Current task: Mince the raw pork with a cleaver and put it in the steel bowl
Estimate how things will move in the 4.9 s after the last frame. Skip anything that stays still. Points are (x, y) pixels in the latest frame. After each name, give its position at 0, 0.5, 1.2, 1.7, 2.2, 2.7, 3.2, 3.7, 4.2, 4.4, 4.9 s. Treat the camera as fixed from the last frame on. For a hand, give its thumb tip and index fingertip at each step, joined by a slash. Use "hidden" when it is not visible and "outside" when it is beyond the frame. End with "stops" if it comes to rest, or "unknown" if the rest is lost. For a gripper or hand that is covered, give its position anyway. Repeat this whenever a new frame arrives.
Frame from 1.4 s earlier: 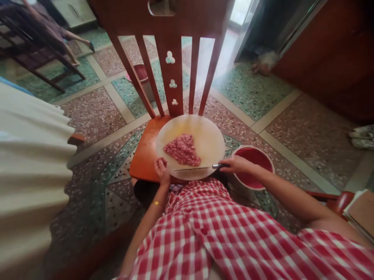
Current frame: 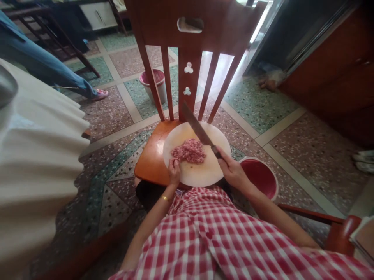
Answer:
steel cleaver with black handle: (200, 133) (196, 130) (196, 152) (192, 153) (195, 157) (208, 154) (212, 132) (196, 140) (191, 142) (193, 160) (193, 161)
left hand: (176, 161)/(178, 161) (176, 161)/(178, 160) (177, 162)/(178, 161) (176, 162)/(178, 161) (165, 155)/(168, 153) (165, 140)/(167, 139) (186, 160)/(190, 154) (176, 162)/(180, 159) (172, 164)/(175, 161) (171, 164)/(174, 161) (170, 164)/(172, 161)
right hand: (217, 162)/(214, 149) (216, 166)/(213, 152) (212, 170)/(207, 160) (210, 171)/(205, 162) (217, 175)/(212, 168) (225, 175)/(221, 167) (228, 165)/(227, 152) (216, 165)/(212, 154) (215, 171)/(210, 160) (211, 175)/(206, 167) (214, 178)/(208, 170)

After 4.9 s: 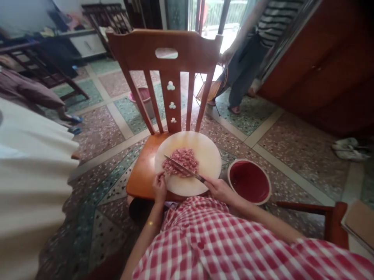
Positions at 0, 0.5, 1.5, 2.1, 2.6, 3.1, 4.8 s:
steel cleaver with black handle: (183, 168) (186, 161) (194, 163) (192, 157) (189, 162) (185, 166) (187, 161)
pile of minced raw pork: (182, 163) (182, 163) (185, 156) (183, 156) (182, 160) stops
left hand: (162, 174)/(164, 171) (163, 173)/(166, 170) (169, 158)/(168, 156) (154, 145)/(155, 145) unknown
right hand: (205, 182)/(199, 175) (213, 179)/(207, 170) (209, 164)/(207, 160) (207, 164)/(206, 163) unknown

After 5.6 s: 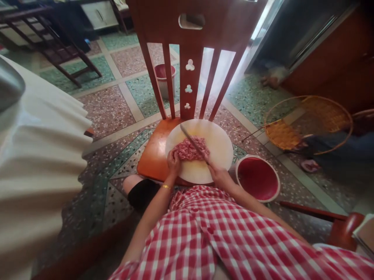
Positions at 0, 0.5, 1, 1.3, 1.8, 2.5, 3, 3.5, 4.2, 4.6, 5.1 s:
steel cleaver with black handle: (195, 144) (195, 149) (192, 150) (195, 153) (195, 145) (207, 150) (207, 144) (203, 143) (199, 151) (201, 142) (203, 140)
right hand: (211, 166)/(207, 155) (211, 167)/(207, 158) (212, 171)/(206, 160) (211, 170)/(206, 161) (217, 167)/(211, 158) (225, 168)/(220, 160) (226, 168)/(222, 159) (224, 172)/(219, 162) (222, 175)/(217, 166) (224, 171)/(219, 161) (225, 169)/(220, 159)

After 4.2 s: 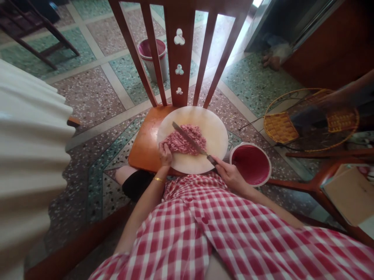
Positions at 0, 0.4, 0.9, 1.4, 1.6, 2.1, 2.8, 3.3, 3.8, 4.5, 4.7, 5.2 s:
steel cleaver with black handle: (192, 142) (193, 133) (196, 131) (201, 142) (202, 127) (205, 126) (203, 119) (199, 125) (205, 134) (206, 134) (207, 125) (207, 126)
right hand: (216, 166)/(210, 157) (217, 162)/(212, 152) (218, 160)/(214, 150) (219, 159)/(215, 151) (224, 157)/(220, 147) (223, 152)/(219, 143) (221, 146)/(217, 137) (216, 148)/(212, 139) (221, 150)/(217, 144) (222, 151)/(218, 143) stops

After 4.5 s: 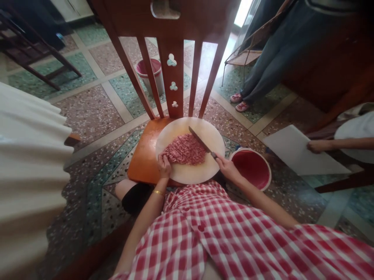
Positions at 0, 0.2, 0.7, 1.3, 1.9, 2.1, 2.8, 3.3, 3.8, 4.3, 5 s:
steel cleaver with black handle: (202, 143) (202, 134) (202, 135) (202, 139) (205, 142) (206, 133) (208, 138) (207, 131) (221, 152) (192, 150) (199, 132)
right hand: (219, 158)/(215, 151) (220, 158)/(217, 150) (220, 158)/(216, 151) (219, 158)/(215, 151) (222, 157)/(218, 151) (224, 157)/(220, 149) (223, 158)/(220, 151) (223, 157)/(220, 150) (231, 166)/(229, 171) (205, 161)/(202, 155) (211, 139)/(212, 144)

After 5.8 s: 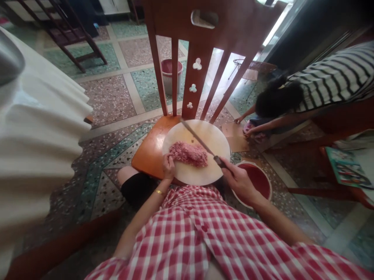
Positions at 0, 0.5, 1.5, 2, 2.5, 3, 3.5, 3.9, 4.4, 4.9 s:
steel cleaver with black handle: (202, 143) (192, 143) (183, 152) (185, 160) (186, 154) (185, 153) (189, 170) (190, 167) (191, 157) (197, 146)
left hand: (170, 157)/(173, 156) (170, 157)/(173, 156) (169, 157)/(171, 156) (164, 161)/(167, 160) (164, 160)/(166, 160) (165, 160)/(167, 159) (162, 160)/(164, 160) (157, 162)/(160, 161) (160, 160)/(163, 160) (169, 158)/(172, 158)
right hand: (223, 170)/(218, 159) (212, 168)/(207, 156) (204, 172)/(200, 162) (204, 177)/(199, 168) (210, 175)/(204, 165) (209, 177)/(203, 168) (211, 182)/(205, 175) (211, 181)/(205, 174) (214, 176)/(209, 168) (221, 174)/(215, 165)

